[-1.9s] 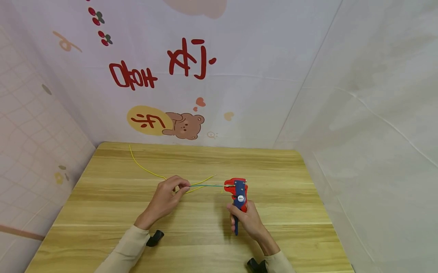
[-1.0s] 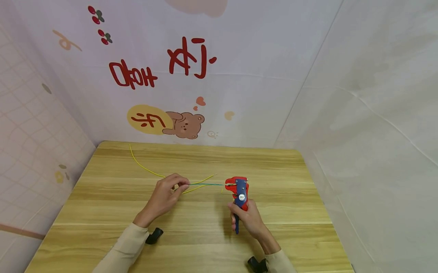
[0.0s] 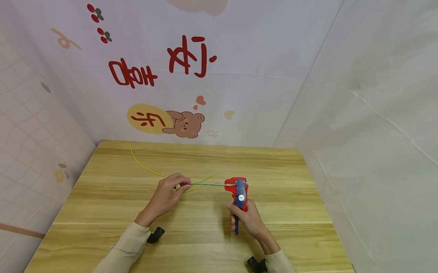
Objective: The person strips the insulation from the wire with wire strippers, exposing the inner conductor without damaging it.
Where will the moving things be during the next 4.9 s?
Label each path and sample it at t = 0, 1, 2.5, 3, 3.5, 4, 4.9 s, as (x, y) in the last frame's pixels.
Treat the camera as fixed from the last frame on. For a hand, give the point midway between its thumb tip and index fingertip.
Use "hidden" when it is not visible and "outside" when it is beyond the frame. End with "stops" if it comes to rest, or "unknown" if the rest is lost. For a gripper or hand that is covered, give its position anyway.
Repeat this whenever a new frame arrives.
red and blue wire stripper: (240, 199) (244, 196) (254, 193) (260, 192) (264, 193) stops
green wire: (203, 185) (195, 188) (196, 199) stops
left hand: (190, 188) (182, 192) (184, 204) (187, 203) (185, 203) (173, 197) (169, 195)
right hand: (229, 211) (233, 208) (242, 201) (248, 198) (254, 198) (260, 198) (265, 201)

